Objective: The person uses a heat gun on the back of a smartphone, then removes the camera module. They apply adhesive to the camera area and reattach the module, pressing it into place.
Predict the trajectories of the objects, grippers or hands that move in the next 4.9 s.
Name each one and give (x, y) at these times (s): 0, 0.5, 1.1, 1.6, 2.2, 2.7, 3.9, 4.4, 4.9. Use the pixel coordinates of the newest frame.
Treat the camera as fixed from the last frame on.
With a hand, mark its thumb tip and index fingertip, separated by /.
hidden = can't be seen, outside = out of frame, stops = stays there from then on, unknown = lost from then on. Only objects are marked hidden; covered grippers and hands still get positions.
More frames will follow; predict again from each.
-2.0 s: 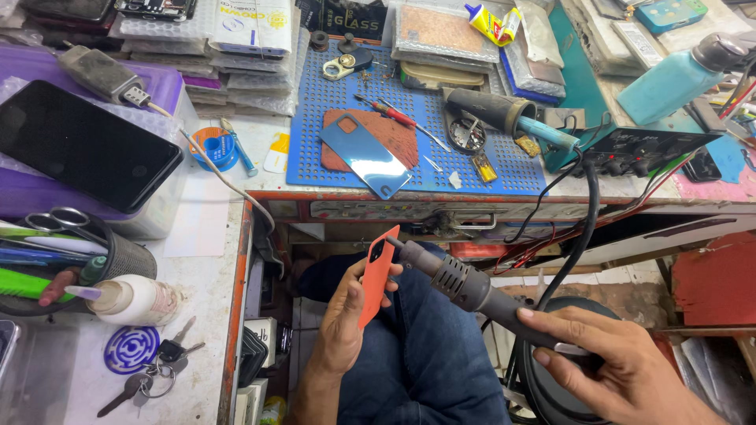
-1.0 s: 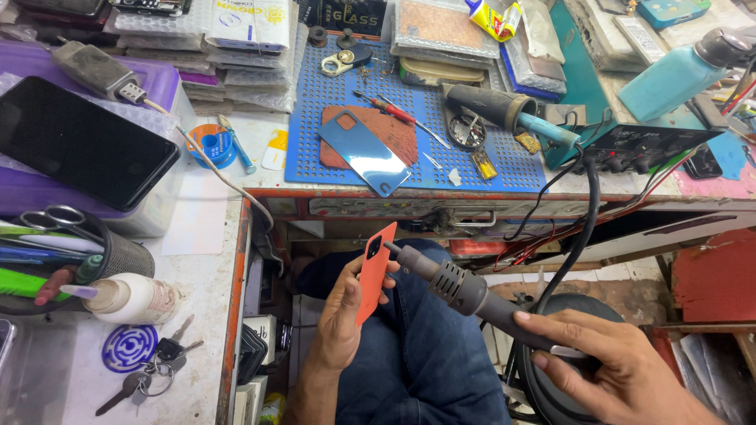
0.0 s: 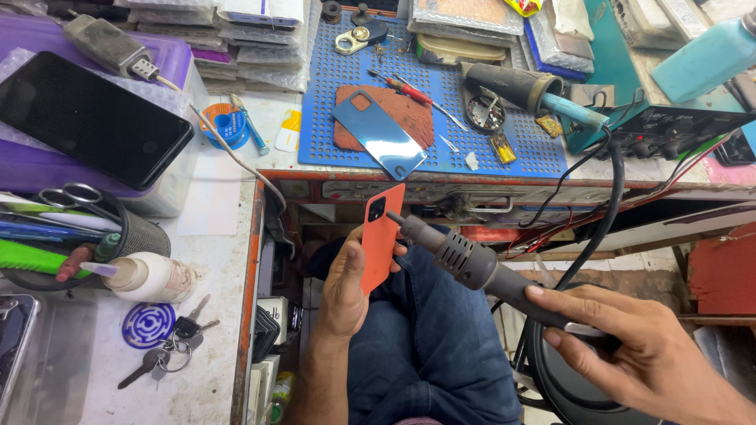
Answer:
grey heat gun: (490, 274) (495, 265) (483, 282) (496, 267) (488, 277) (487, 280) (484, 292) (502, 268) (486, 293)
metal tweezers: (584, 329) (594, 326) (581, 340) (589, 325) (591, 339) (582, 337) (582, 349) (600, 328) (585, 352)
right hand: (558, 343)/(533, 290) (562, 339)/(540, 283) (558, 353)/(529, 296) (562, 337)/(538, 284) (558, 352)/(533, 295) (556, 351)/(535, 300) (555, 364)/(526, 307) (565, 340)/(548, 289) (554, 363)/(525, 308)

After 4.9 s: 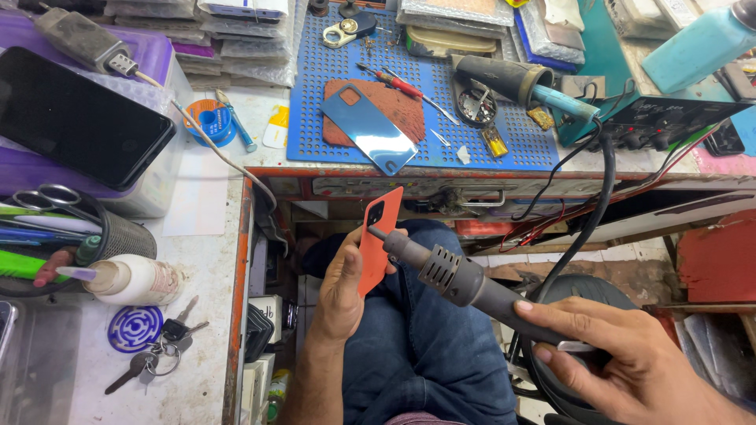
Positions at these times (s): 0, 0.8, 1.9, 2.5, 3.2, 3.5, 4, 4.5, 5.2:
grey heat gun: (477, 289) (483, 281) (481, 282) (493, 272) (480, 292) (493, 272) (487, 281) (487, 279) (480, 291)
metal tweezers: (576, 346) (579, 335) (576, 336) (591, 331) (579, 349) (593, 331) (582, 335) (591, 339) (574, 343)
right hand: (545, 358)/(517, 303) (549, 350)/(526, 296) (546, 349)/(523, 297) (557, 343)/(536, 289) (546, 361)/(516, 305) (556, 342)/(537, 290) (549, 349)/(529, 297) (554, 349)/(532, 295) (541, 354)/(518, 304)

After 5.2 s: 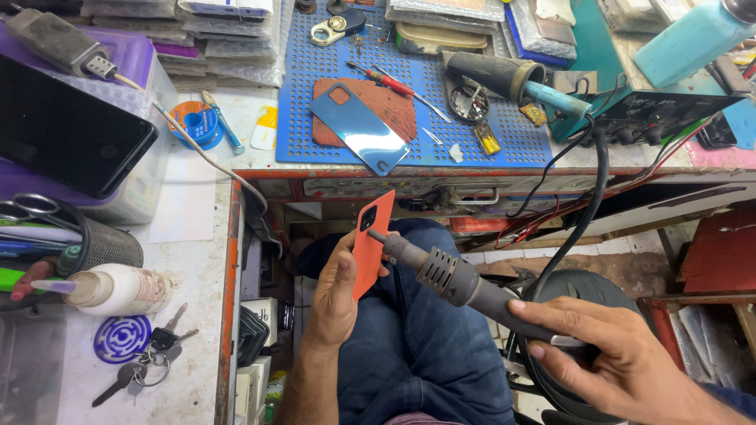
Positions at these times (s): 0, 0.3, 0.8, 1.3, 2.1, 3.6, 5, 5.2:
grey heat gun: (472, 290) (474, 287) (485, 270) (469, 292) (477, 278) (476, 288) (483, 272) (480, 275)
metal tweezers: (567, 341) (575, 343) (578, 322) (564, 343) (569, 329) (576, 343) (577, 323) (571, 326)
right hand: (535, 353)/(511, 303) (539, 352)/(514, 300) (546, 337)/(531, 288) (533, 354)/(510, 305) (534, 342)/(516, 292) (539, 352)/(516, 301) (544, 337)/(526, 288) (542, 340)/(526, 291)

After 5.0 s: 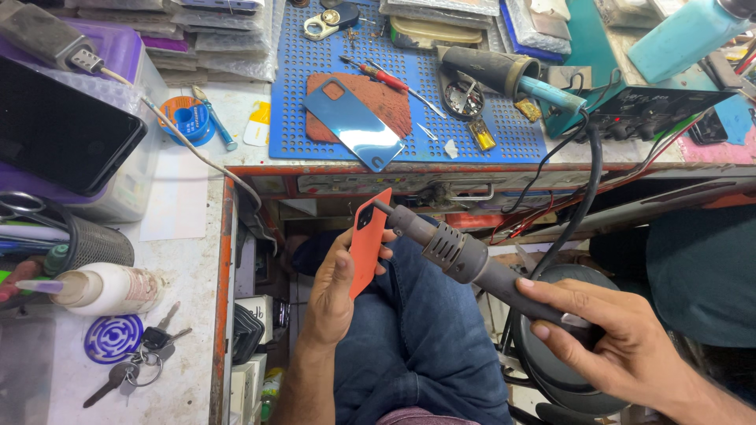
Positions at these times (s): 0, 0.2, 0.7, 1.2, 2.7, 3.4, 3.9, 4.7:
grey heat gun: (481, 268) (478, 272) (469, 289) (484, 268) (469, 283) (482, 270) (468, 287) (476, 272)
metal tweezers: (575, 320) (569, 322) (568, 343) (577, 321) (561, 334) (574, 324) (562, 337) (568, 323)
right hand: (541, 334)/(525, 284) (539, 336)/(524, 287) (533, 353)/(509, 304) (540, 333)/(525, 284) (527, 346)/(509, 298) (540, 336)/(524, 287) (529, 350)/(508, 302) (535, 336)/(519, 289)

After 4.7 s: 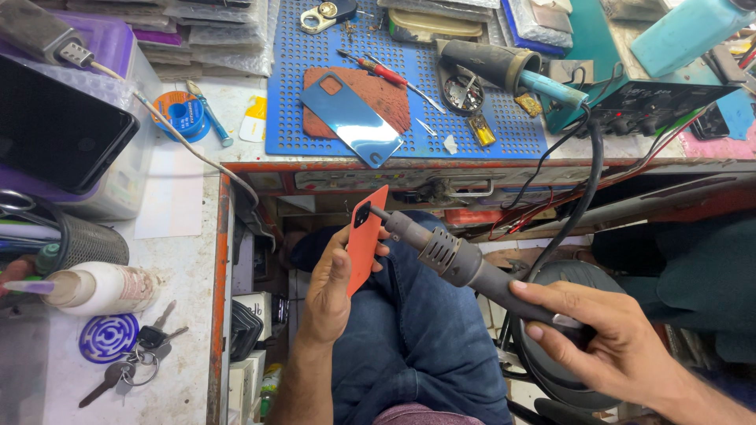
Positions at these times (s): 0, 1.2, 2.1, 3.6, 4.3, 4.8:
grey heat gun: (475, 270) (470, 274) (477, 265) (460, 289) (476, 267) (461, 290)
metal tweezers: (567, 321) (561, 325) (571, 317) (552, 337) (568, 317) (557, 339)
right hand: (534, 334)/(518, 287) (528, 340)/(512, 290) (536, 330)/(520, 280) (521, 348)/(499, 302) (532, 330)/(516, 281) (524, 349)/(503, 304)

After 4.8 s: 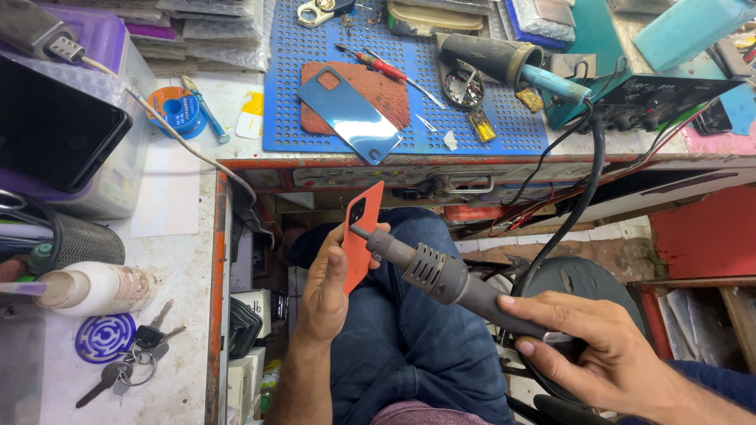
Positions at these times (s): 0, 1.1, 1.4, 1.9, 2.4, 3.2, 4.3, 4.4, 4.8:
grey heat gun: (461, 288) (459, 287) (472, 267) (638, 87) (593, 69) (585, 67) stops
orange phone back panel with black inner side: (360, 238) (359, 238) (362, 238) (363, 255) (390, 263) (399, 277) (376, 267) (375, 266) (365, 262)
metal tweezers: (558, 336) (555, 335) (567, 318) (669, 168) (575, 212) (464, 263) (443, 343) stops
left hand: (330, 253)/(368, 221) (332, 254)/(370, 224) (334, 254)/(371, 224) (358, 268)/(369, 217) (398, 261)/(386, 232) (398, 269)/(394, 251) (366, 244)/(357, 221) (364, 245)/(356, 222) (355, 241)/(342, 218)
right hand: (523, 347)/(502, 301) (524, 348)/(503, 301) (534, 331)/(517, 281) (624, 166)/(656, 124) (587, 127)/(609, 92) (425, 278)/(424, 270) (440, 304)/(440, 281) (456, 219)/(458, 199) (428, 124)/(428, 122)

